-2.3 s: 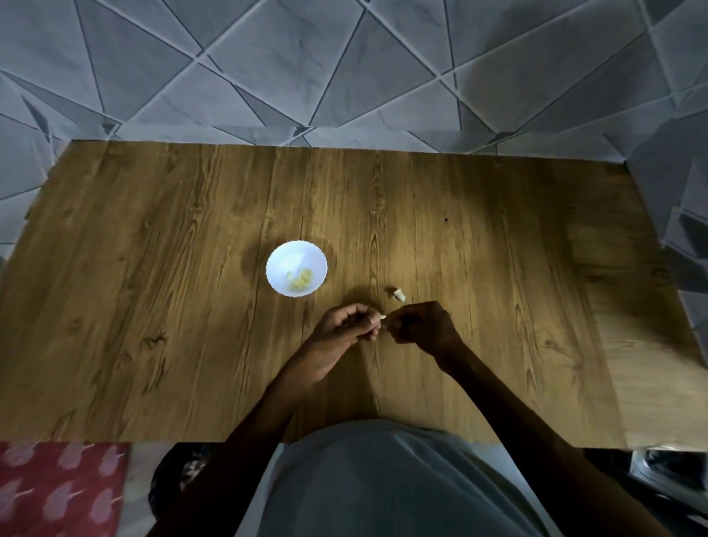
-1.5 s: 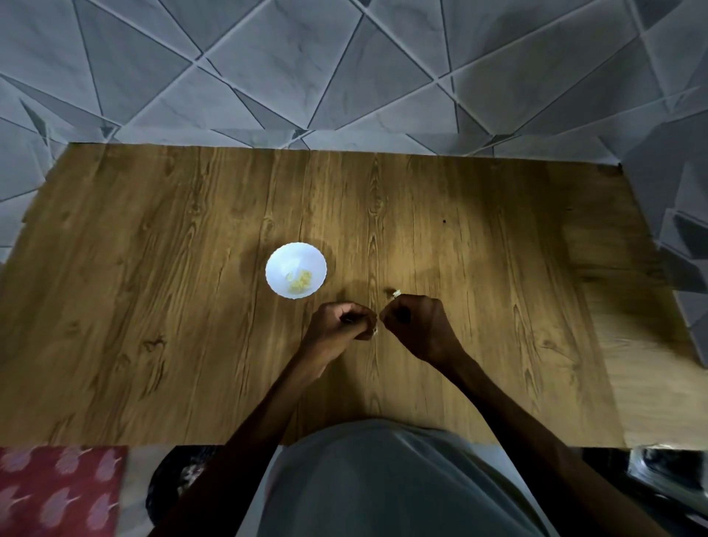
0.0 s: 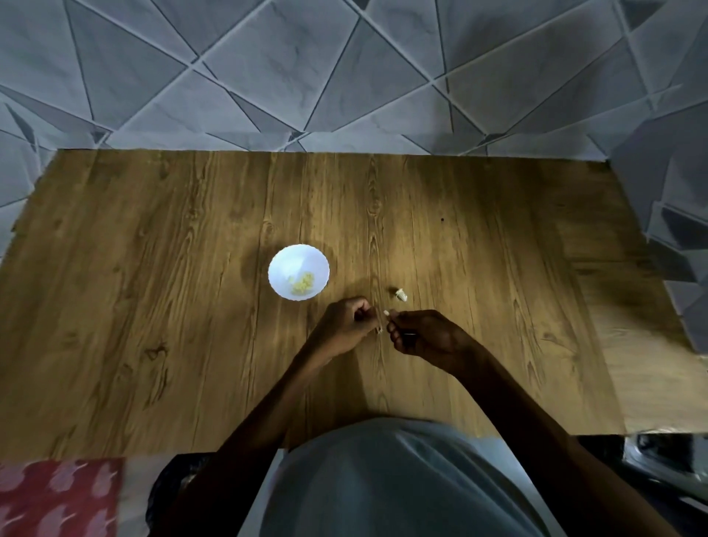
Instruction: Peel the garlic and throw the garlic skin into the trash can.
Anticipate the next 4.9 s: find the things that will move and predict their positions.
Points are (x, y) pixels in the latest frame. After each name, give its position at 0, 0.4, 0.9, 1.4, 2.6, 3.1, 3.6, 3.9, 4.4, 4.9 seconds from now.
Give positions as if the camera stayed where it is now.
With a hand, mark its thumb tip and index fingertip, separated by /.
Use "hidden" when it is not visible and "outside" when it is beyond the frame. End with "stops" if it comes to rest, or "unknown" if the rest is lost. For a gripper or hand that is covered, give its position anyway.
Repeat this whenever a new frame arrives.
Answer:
small garlic clove: (386, 313) (390, 311) (386, 314) (380, 317) (337, 314) stops
bits of garlic skin: (378, 330) (378, 330) (378, 330) (378, 330) (378, 330) (378, 330) (360, 330) (348, 330) (346, 330) (332, 332)
left hand: (377, 317)/(373, 324) (369, 315)/(373, 319) (385, 310)/(388, 308) (377, 314)/(381, 313) (326, 322)/(329, 321) (337, 319)/(341, 318) (337, 322)/(343, 320) (346, 317)/(355, 317) (342, 313)/(360, 311) (330, 313)/(348, 307)
right hand: (390, 317)/(382, 320) (392, 314)/(386, 318) (393, 317)/(383, 319) (392, 322)/(383, 325) (362, 338)/(361, 339) (386, 337)/(380, 327) (375, 332)/(374, 325) (361, 331)/(346, 327) (398, 300)/(392, 299) (378, 301)/(377, 301)

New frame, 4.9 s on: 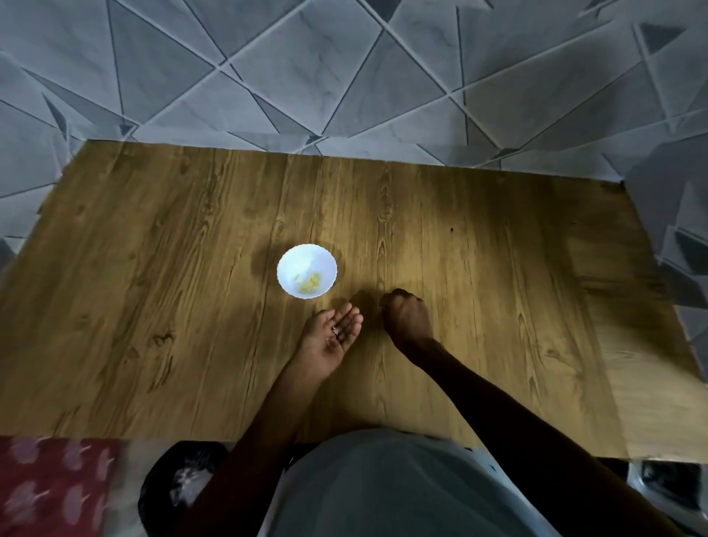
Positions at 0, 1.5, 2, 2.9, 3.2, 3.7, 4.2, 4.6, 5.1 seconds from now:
bits of garlic skin: (335, 331) (360, 318) (345, 322) (293, 361) (220, 432) outside (138, 529) hidden hidden
left hand: (335, 313)/(353, 308) (361, 303)/(379, 299) (345, 306)/(366, 301) (290, 343)/(301, 335) (218, 408)/(225, 401) outside/(77, 531) (117, 531)/(142, 503) (137, 524)/(141, 520) outside
right hand: (383, 305)/(382, 305) (388, 306)/(380, 298) (398, 317)/(392, 305) (349, 338)/(339, 336) (274, 378)/(265, 379) outside outside/(132, 536) (155, 514)/(155, 510) outside

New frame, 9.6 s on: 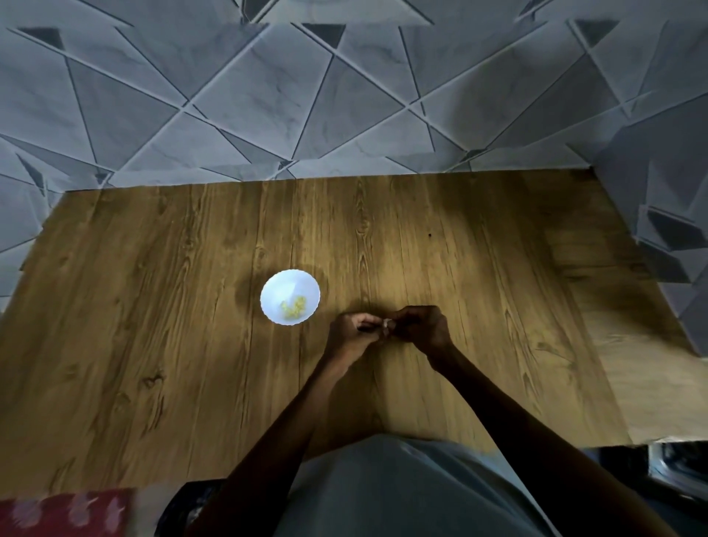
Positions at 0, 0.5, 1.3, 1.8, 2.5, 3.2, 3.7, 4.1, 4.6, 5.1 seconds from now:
partial garlic bulb: (388, 324) (386, 326) (383, 324) (384, 321) (385, 320) (386, 317) (393, 316) (397, 310) stops
small garlic clove: hidden hidden hidden hidden hidden hidden (374, 327) (382, 341) (364, 344) (379, 351)
left hand: (387, 330)/(384, 323) (383, 338)/(383, 328) (386, 333)/(381, 325) (380, 322)/(378, 317) (387, 321)/(380, 318) (386, 321)/(385, 318) (374, 329)/(378, 323) (378, 343)/(380, 337) (357, 358)/(367, 342) (373, 354)/(380, 350)
right hand: (392, 325)/(390, 323) (398, 326)/(390, 327) (387, 326)/(386, 322) (387, 324)/(388, 318) (389, 325)/(389, 316) (389, 318)/(391, 312) (397, 319)/(390, 314) (390, 342)/(390, 342) (394, 349)/(398, 350) (390, 350)/(386, 352)

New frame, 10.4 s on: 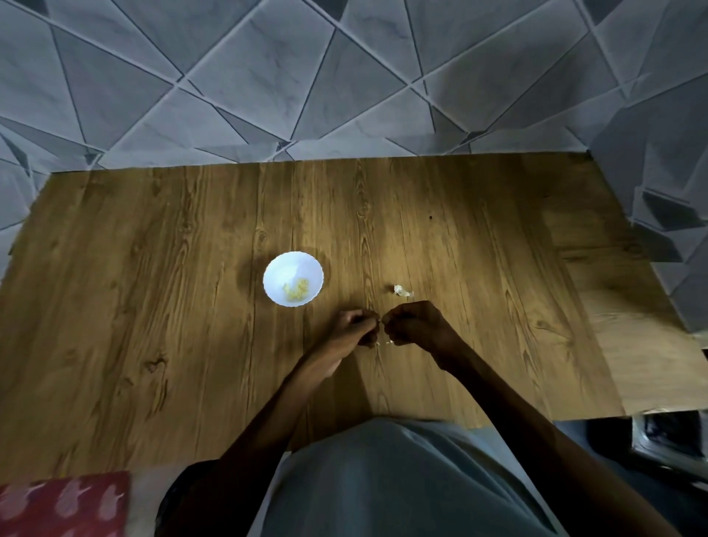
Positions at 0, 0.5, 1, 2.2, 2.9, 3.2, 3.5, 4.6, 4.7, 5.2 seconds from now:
small garlic clove: (379, 320) (381, 320) (378, 320) (380, 318) (381, 320) (383, 319) (383, 318) (374, 334) (375, 334) (369, 324)
left hand: (375, 321)/(381, 324) (371, 322)/(380, 320) (372, 317)/(379, 319) (376, 315)/(382, 324) (378, 320)/(382, 318) (378, 320)/(384, 321) (381, 321)/(385, 324) (373, 336)/(375, 335) stops
right hand: (391, 323)/(384, 324) (391, 321)/(386, 324) (387, 317)/(384, 321) (387, 321)/(379, 328) (394, 317)/(387, 323) (390, 316)/(390, 321) (390, 316)/(388, 322) (399, 330)/(393, 331) (401, 334)/(395, 334) (399, 329)/(398, 328)

